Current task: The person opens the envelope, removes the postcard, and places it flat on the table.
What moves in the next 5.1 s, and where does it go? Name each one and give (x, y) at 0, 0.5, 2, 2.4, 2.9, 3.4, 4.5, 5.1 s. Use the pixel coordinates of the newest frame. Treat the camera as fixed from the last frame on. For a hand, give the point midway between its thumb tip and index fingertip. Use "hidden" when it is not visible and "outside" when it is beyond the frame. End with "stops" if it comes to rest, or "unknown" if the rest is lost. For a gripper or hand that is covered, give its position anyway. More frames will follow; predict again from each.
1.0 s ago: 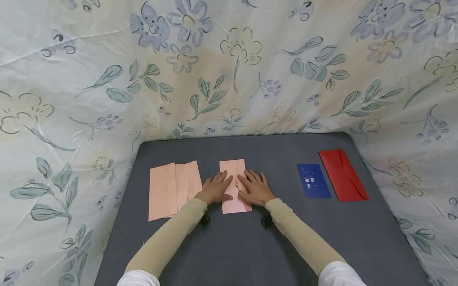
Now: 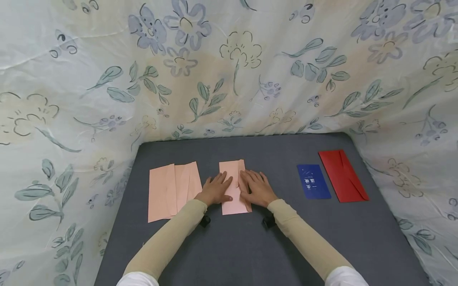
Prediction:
right hand: (242, 182) (248, 185) (251, 187) (247, 186) (246, 183) (248, 182) (247, 184) (247, 187)

